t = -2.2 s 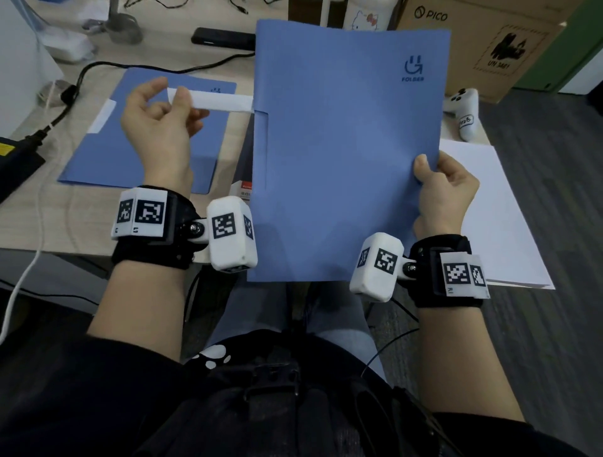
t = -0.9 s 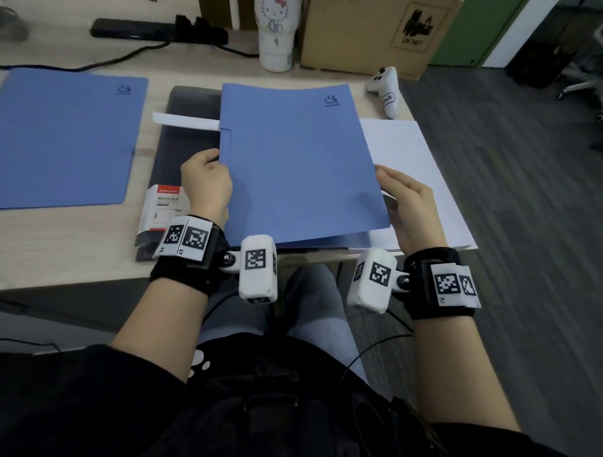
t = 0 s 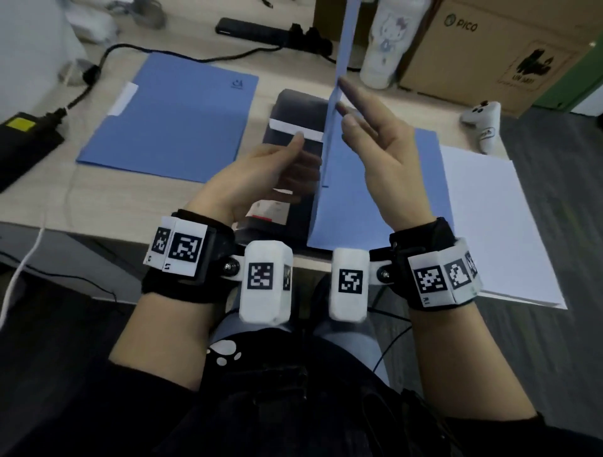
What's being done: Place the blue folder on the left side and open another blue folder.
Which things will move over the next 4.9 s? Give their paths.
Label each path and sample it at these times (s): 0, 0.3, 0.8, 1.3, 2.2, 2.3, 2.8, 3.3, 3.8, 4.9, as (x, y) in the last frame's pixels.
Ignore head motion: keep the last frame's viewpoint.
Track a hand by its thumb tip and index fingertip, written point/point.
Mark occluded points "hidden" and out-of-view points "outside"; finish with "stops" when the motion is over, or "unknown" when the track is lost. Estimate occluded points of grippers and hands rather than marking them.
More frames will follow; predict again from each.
blue folder with white swing clip: (344, 174) (317, 153) (315, 162) (317, 161) (316, 166) (315, 165) (314, 166) (305, 162) stops
thin bunch of white paper sheets: (495, 221) (495, 221) (495, 221) (495, 221) (495, 221) (495, 221) (495, 221) (495, 221) (495, 221) (484, 192)
left hand: (305, 139)/(322, 167) (202, 103)/(239, 117) (144, 138)/(151, 128) (247, 147)/(253, 128) (314, 209)/(294, 154) (314, 209)/(295, 155) (315, 202)/(296, 153) (392, 202)/(393, 181) (465, 250)/(471, 229) (483, 224)/(489, 235)
right hand: (345, 121)/(343, 84) (280, 154)/(288, 118) (263, 187)/(282, 153) (283, 183)/(289, 158) (302, 177)/(312, 154) (302, 180)/(310, 156) (314, 181)/(319, 161) (477, 200)/(467, 187) (507, 257)/(553, 258) (470, 239)/(484, 233)

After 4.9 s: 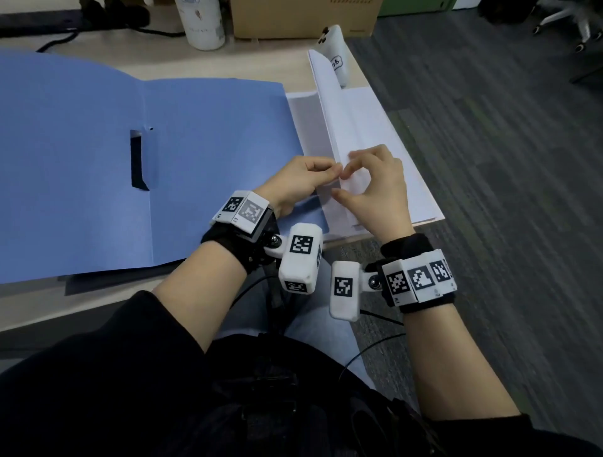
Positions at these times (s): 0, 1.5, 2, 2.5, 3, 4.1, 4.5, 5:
blue folder with white swing clip: (146, 165) (146, 165) (146, 165) (146, 165) (146, 165) (142, 164) (157, 169) (160, 166)
thin bunch of white paper sheets: (337, 132) (347, 136) (360, 106) (319, 48) (251, 70) (226, 122) (225, 151) (222, 154)
left hand: (341, 168)/(348, 177) (331, 146)/(345, 166) (306, 127)/(316, 131) (233, 85)/(238, 87) (156, 118)/(167, 124) (104, 143)/(134, 160) (122, 173)/(141, 159) (133, 195)/(153, 169)
right hand: (333, 188)/(343, 177) (353, 175)/(371, 150) (432, 131)/(435, 89) (408, 93)/(427, 36) (291, 149)/(294, 142) (275, 151)/(279, 149) (273, 165)/(282, 164) (262, 168)/(289, 169)

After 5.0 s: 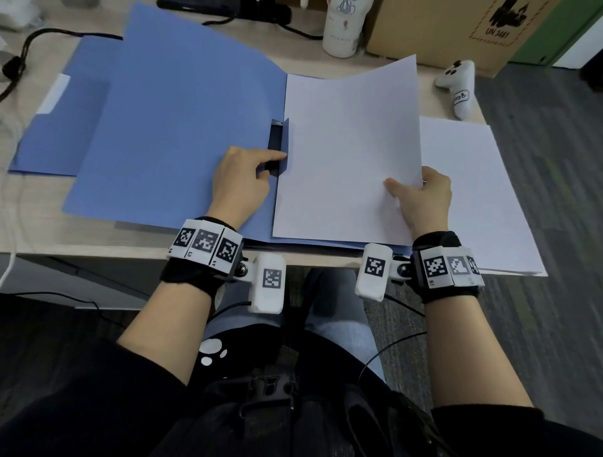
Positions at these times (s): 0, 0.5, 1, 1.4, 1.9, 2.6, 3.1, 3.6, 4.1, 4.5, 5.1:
blue folder with white swing clip: (271, 151) (272, 152) (274, 151) (274, 150) (275, 151) (275, 132) (375, 130) (358, 157) (349, 162) (347, 163) (350, 154)
left hand: (259, 171)/(282, 152) (259, 174)/(286, 156) (264, 178)/(289, 157) (259, 180)/(282, 173) (119, 160)/(75, 118) (216, 125)/(212, 96) (339, 182)/(339, 169) (323, 183)/(329, 171) (301, 165)/(280, 146) (288, 159)/(293, 142) (274, 147)/(267, 127)
right hand: (384, 178)/(400, 185) (374, 179)/(401, 176) (352, 164)/(360, 148) (274, 183)/(280, 189) (257, 187)/(277, 195) (260, 165)/(272, 171) (439, 147)/(416, 154) (448, 194)/(441, 191) (435, 188)/(436, 180) (412, 191)/(423, 173) (405, 167)/(404, 165)

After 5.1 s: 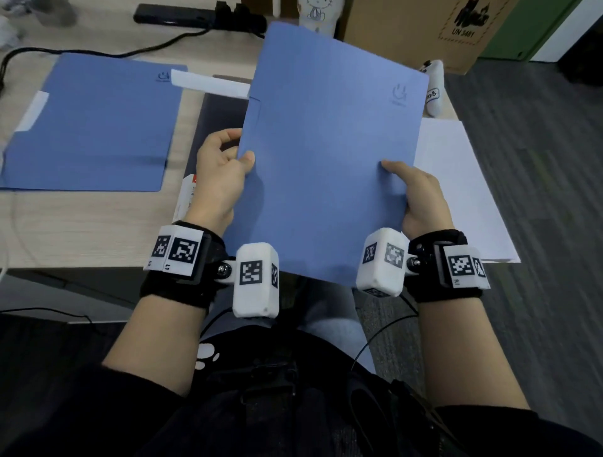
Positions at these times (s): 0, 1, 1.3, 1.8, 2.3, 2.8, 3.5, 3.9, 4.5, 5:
blue folder with white swing clip: (328, 155) (332, 155) (335, 150) (329, 151) (325, 137) (316, 135) (182, 142) (107, 123) (96, 118) (100, 119)
left hand: (249, 152)/(241, 133) (215, 86)/(219, 89) (214, 94)/(218, 104) (220, 110)/(220, 127) (220, 104)/(235, 116) (212, 130)/(206, 136) (77, 153)/(74, 145) (4, 134)/(5, 127) (6, 132)/(12, 126) (12, 137)/(9, 125)
right hand: (376, 164)/(375, 163) (381, 162)/(381, 146) (383, 161)/(383, 147) (374, 164)/(376, 149) (371, 158)/(373, 143) (364, 144)/(369, 127) (228, 138)/(231, 122) (147, 113)/(153, 102) (123, 110)/(137, 103) (134, 111)/(168, 97)

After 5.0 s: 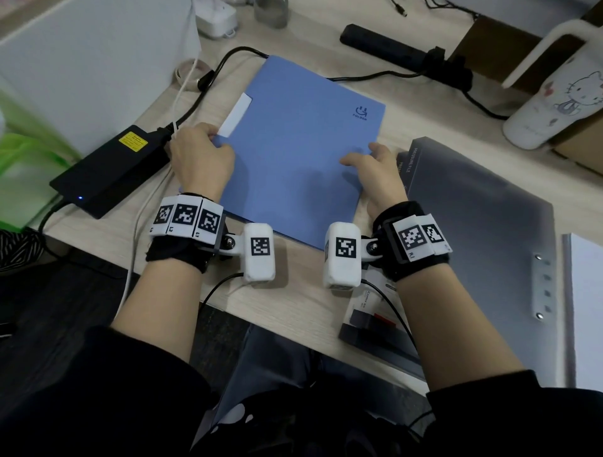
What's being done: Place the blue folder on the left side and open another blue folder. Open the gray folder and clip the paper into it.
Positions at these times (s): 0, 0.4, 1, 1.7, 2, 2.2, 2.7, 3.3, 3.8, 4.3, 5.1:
blue folder with white swing clip: (292, 146) (291, 148) (272, 124) stops
translucent gray folder with metal clips: (466, 245) (466, 245) (466, 245) (462, 261) (476, 262) (505, 266) (520, 298) (566, 327) (561, 311) (469, 296) (420, 262)
left hand: (217, 146)/(214, 128) (230, 150)/(221, 147) (395, 195)/(399, 182) (414, 258)/(408, 244) (428, 255)/(443, 263) (443, 261)/(450, 250) (473, 290)/(455, 268) (470, 304)/(476, 324) (492, 298)/(483, 301) (335, 171)/(417, 211) (231, 207)/(245, 200)
right hand: (339, 158)/(366, 145) (343, 161)/(367, 149) (443, 207)/(436, 193) (529, 320)/(543, 307) (550, 323)/(568, 304) (602, 343)/outside outside outside outside (477, 264)/(473, 217) (349, 220)/(342, 212)

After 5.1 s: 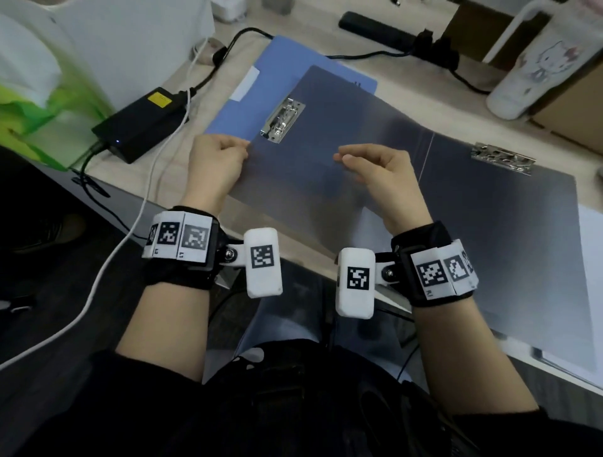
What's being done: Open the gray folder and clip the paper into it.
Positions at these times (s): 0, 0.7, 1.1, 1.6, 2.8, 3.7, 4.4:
translucent gray folder with metal clips: (405, 203) (409, 197) (408, 199) (409, 201) (417, 197) (421, 203) (421, 203)
left hand: (243, 151)/(256, 144) (255, 142)/(252, 149) (264, 147)/(253, 146) (267, 143)/(260, 146) (307, 115)/(309, 108) (481, 145)/(483, 158) (475, 150)/(474, 148)
right hand: (343, 155)/(337, 150) (356, 177)/(394, 153) (355, 179)/(393, 155) (355, 180)/(392, 155) (358, 182)/(391, 153) (475, 197)/(515, 183) (473, 196)/(526, 180)

